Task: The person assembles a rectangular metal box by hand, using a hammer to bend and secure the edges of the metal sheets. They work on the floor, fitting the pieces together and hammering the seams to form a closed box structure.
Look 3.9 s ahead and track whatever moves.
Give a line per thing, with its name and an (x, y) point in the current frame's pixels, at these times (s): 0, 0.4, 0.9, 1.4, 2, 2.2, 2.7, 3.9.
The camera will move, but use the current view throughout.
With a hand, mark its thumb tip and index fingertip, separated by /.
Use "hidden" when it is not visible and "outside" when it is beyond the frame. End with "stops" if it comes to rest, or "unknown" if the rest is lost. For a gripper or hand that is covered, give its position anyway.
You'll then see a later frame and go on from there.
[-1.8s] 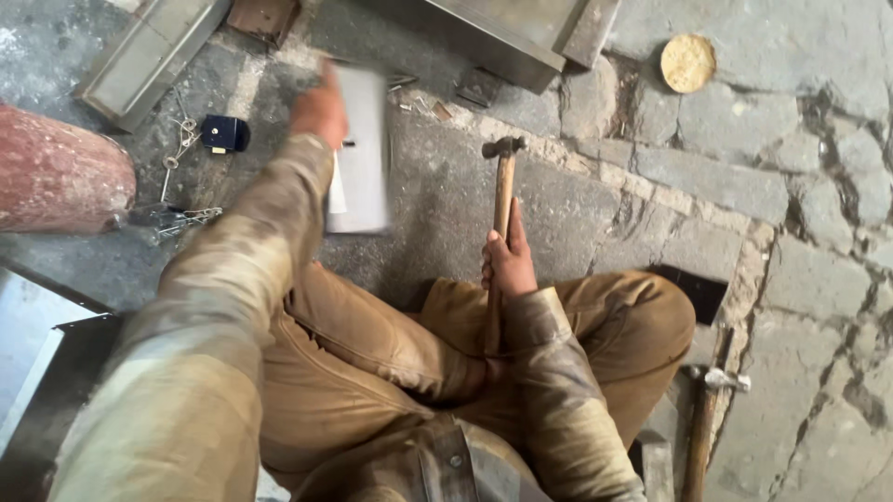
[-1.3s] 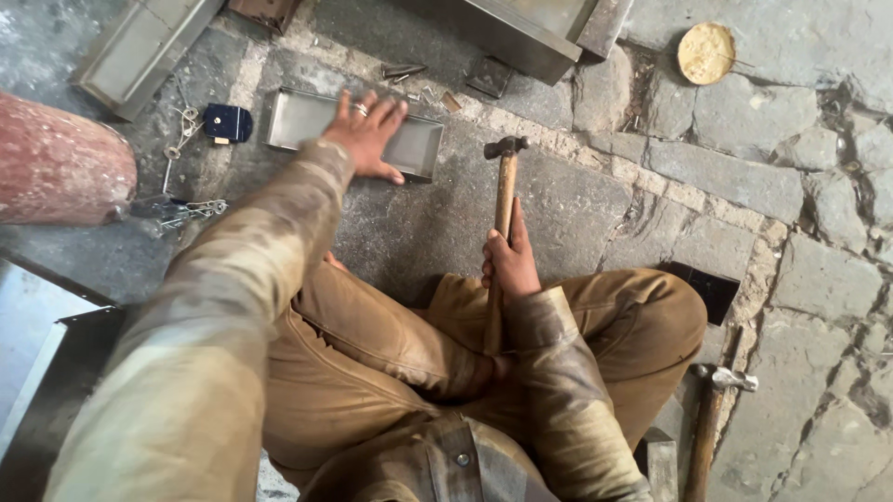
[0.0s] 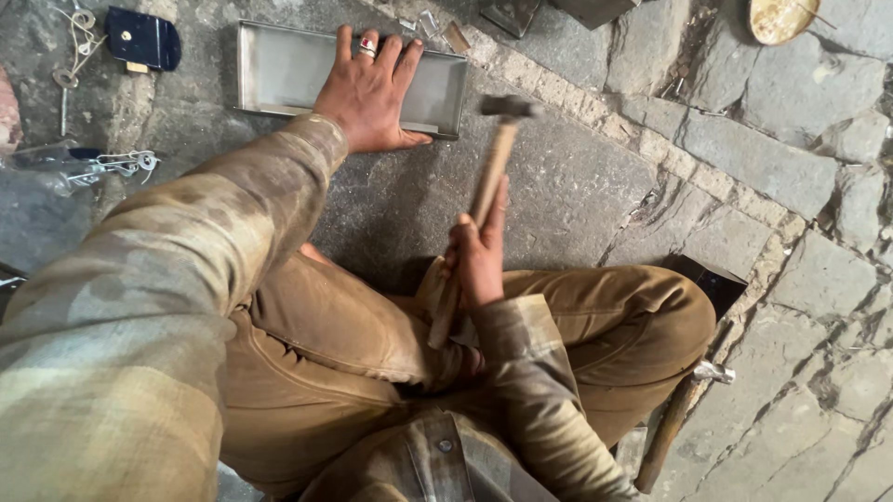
grey rectangular sheet-metal lid with slot: (350, 79) (347, 79) (346, 79) (346, 80) (345, 76) (343, 74) (409, 62) (779, 163)
ball-peen hammer with dark head and wooden handle: (473, 223) (475, 195) (478, 177) (473, 216) (462, 241) (509, 220) (717, 236) (751, 240)
large rusty open metal box: (603, 10) (603, 10) (603, 10) (603, 10) (603, 10) (603, 10) (603, 10) outside
left hand: (422, 144)/(410, 42) (424, 141)/(409, 38) (423, 139)/(408, 38) (424, 136)/(408, 34) (418, 137)/(404, 37) (421, 136)/(406, 33) (372, 96)/(385, 75) outside
right hand: (459, 221)/(501, 180) (462, 197)/(505, 156) (463, 176)/(509, 131) (459, 215)/(505, 172) (450, 235)/(489, 194) (499, 220)/(524, 174) (701, 267)/(724, 215) (718, 216)/(722, 184)

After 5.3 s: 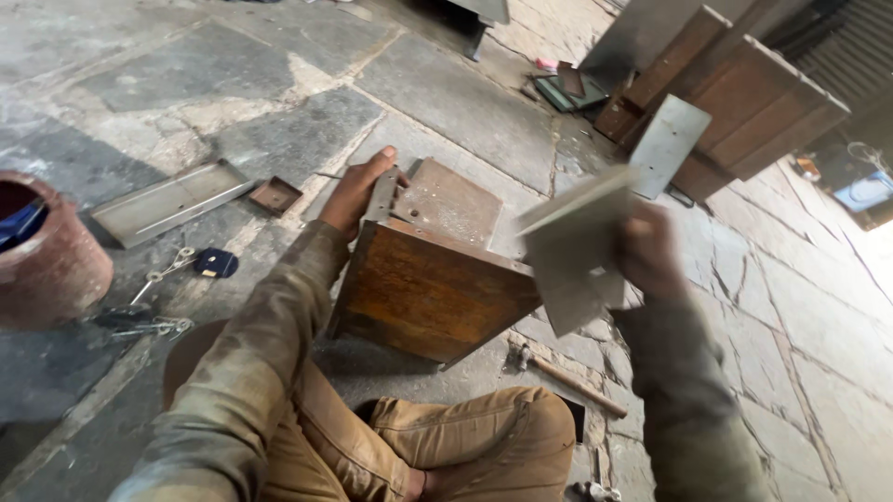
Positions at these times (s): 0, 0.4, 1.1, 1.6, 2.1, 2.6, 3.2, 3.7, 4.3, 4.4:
grey rectangular sheet-metal lid with slot: (576, 251) (467, 242) (469, 229) (469, 229) (451, 230) (441, 222) (479, 210) (482, 206) (467, 221) (462, 223)
ball-peen hammer with dark head and wooden handle: (569, 382) (569, 382) (569, 382) (569, 382) (569, 382) (572, 389) (539, 347) (489, 316) (566, 377) (576, 399)
left hand: (387, 152)/(402, 186) (390, 148)/(422, 174) (397, 168)/(398, 179) (401, 171)/(392, 175) (384, 171)/(349, 164) (383, 164)/(356, 155) (414, 152)/(404, 158) (416, 155)/(401, 157) (502, 271)/(517, 195) (519, 298)/(543, 209)
right hand: (625, 211)/(603, 198) (429, 196)/(427, 186) (520, 160)/(517, 138) (563, 236)/(595, 219) (574, 242)/(569, 229) (532, 370)/(543, 360) (501, 343)/(461, 331) (467, 291)/(414, 274) (523, 364)/(526, 326) (550, 376)/(584, 337)

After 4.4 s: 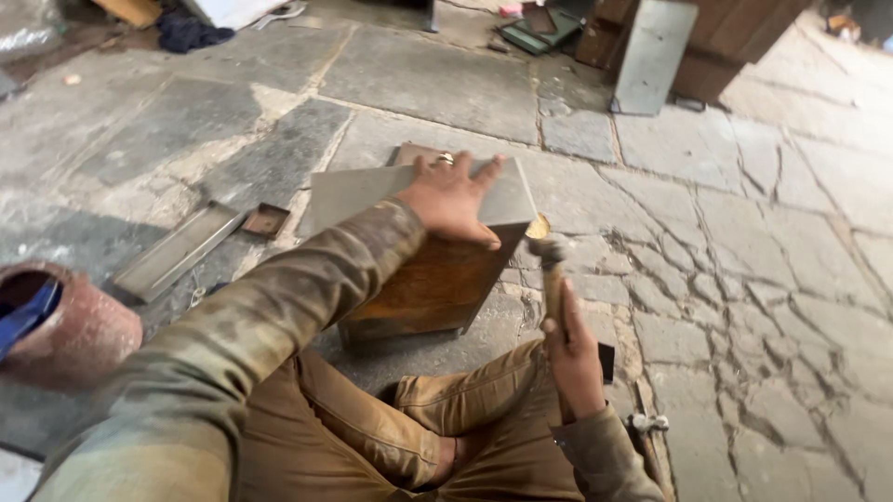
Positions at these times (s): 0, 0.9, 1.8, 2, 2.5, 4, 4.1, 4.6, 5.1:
grey rectangular sheet-metal lid with slot: (419, 195) (421, 205) (391, 213) (390, 216) (375, 219) (399, 198) (401, 201) (404, 195) (422, 195)
ball-peen hammer with dark head and wooden handle: (558, 335) (499, 306) (539, 305) (535, 329) (529, 242) (567, 233) (511, 238) (395, 217) (403, 152)
large rusty open metal box: (416, 272) (406, 273) (393, 269) (394, 270) (388, 269) (404, 267) (400, 272) (386, 265) (398, 256)
left hand: (492, 252)/(497, 158) (487, 210)/(464, 160) (477, 206)/(459, 206) (476, 210)/(463, 208) (459, 220)/(463, 177) (450, 248)/(436, 190) (447, 226)/(444, 190) (459, 222)/(454, 190) (459, 238)/(452, 192)
right hand: (548, 320)/(572, 273) (475, 302)/(507, 264) (504, 301)/(503, 294) (513, 326)/(513, 312) (502, 243)/(496, 216) (551, 242)/(541, 188) (502, 239)/(484, 180) (395, 222)/(359, 179) (386, 166)/(363, 128)

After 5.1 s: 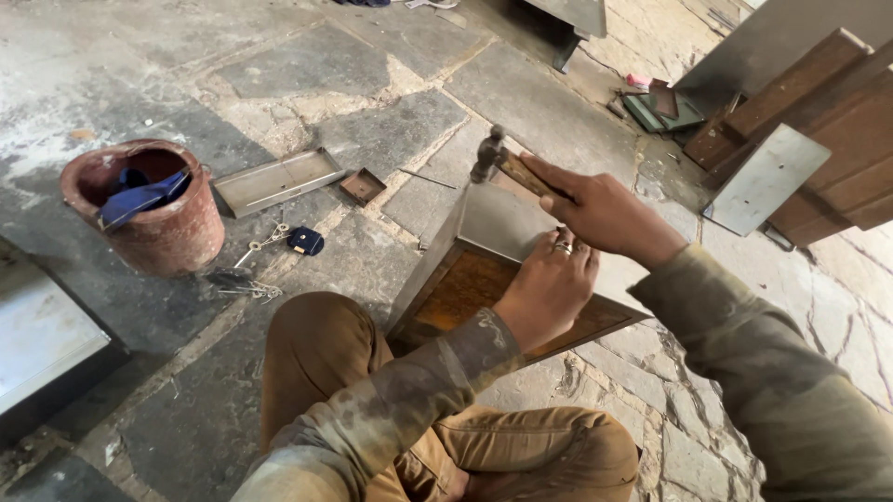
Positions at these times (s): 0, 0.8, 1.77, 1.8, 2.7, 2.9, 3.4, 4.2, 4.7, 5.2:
grey rectangular sheet-metal lid with slot: (551, 240) (579, 254) (522, 263) (521, 268) (546, 323) (500, 288) (460, 311) stops
ball-peen hammer with dark head and wooden handle: (575, 202) (714, 324) (666, 471) (655, 469) (629, 453) stops
large rusty open metal box: (502, 286) (654, 309) (523, 309) (526, 309) (642, 230) (555, 199) (482, 243) (529, 243) stops
left hand: (569, 294)/(584, 250) (516, 311)/(562, 232) (421, 189)/(414, 202) (414, 195)/(414, 216) (455, 218)/(441, 149) (415, 234)/(418, 222) (371, 273)/(362, 236) (398, 309)/(388, 311) (354, 321)/(325, 324) (272, 310)/(251, 312)
right hand: (540, 203)/(529, 158) (695, 308)/(698, 260) (639, 422)/(619, 394) (624, 413)/(607, 389) (542, 371)/(505, 352) (483, 317)/(477, 313) (437, 332)/(427, 338) (491, 331)/(498, 341) (554, 327)/(600, 321) (563, 309)/(598, 282)

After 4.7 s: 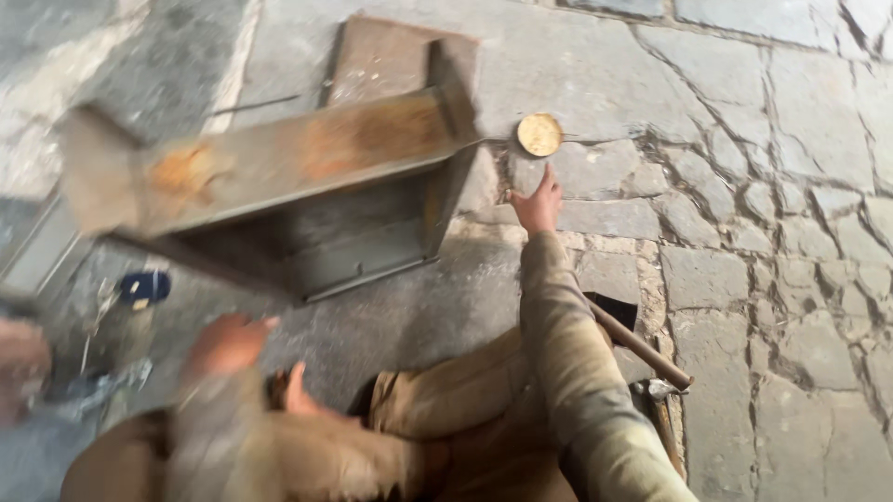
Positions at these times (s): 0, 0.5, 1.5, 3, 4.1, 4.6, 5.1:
small round tin of yellow paste: (539, 135) (534, 132) (471, 265) stops
thin wire applicator stick: hidden hidden (538, 221) (527, 207) (322, 287) (320, 293) hidden
left hand: (273, 315)/(249, 330) (179, 354)/(167, 360) (234, 326)/(225, 310) (254, 329)/(239, 316) (234, 333)/(229, 325) (238, 334)/(232, 324) (246, 335)/(241, 323)
right hand: (507, 190)/(557, 156) (514, 157)/(544, 102) (520, 228)/(538, 218) (515, 231)/(515, 224) (319, 285)/(316, 280) (315, 291)/(316, 283) (320, 256)/(322, 250)

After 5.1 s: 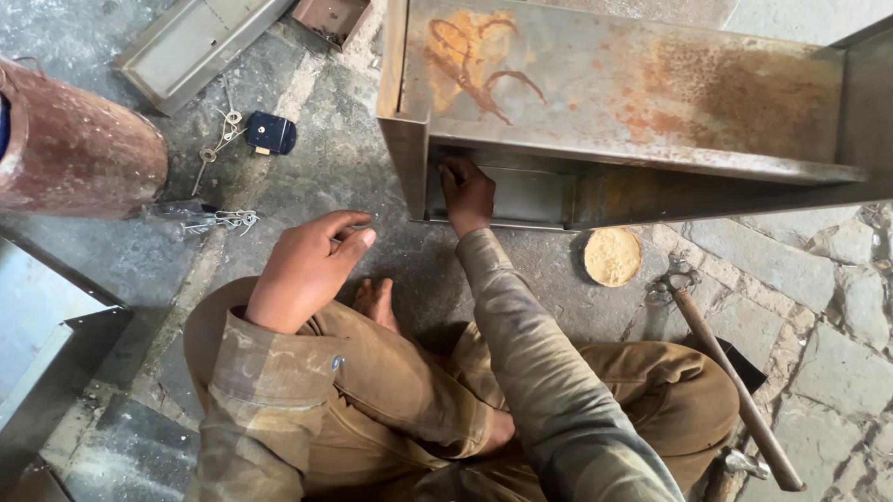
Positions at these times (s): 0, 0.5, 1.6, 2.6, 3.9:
left hand: (371, 237)/(364, 218) (374, 239)/(368, 222) (382, 242)/(377, 220) (395, 254)/(390, 230) (512, 205)/(516, 203)
right hand: (442, 168)/(446, 161) (441, 173)/(442, 163) (479, 168)/(478, 162) (623, 262)/(615, 256) (574, 283)/(625, 245)

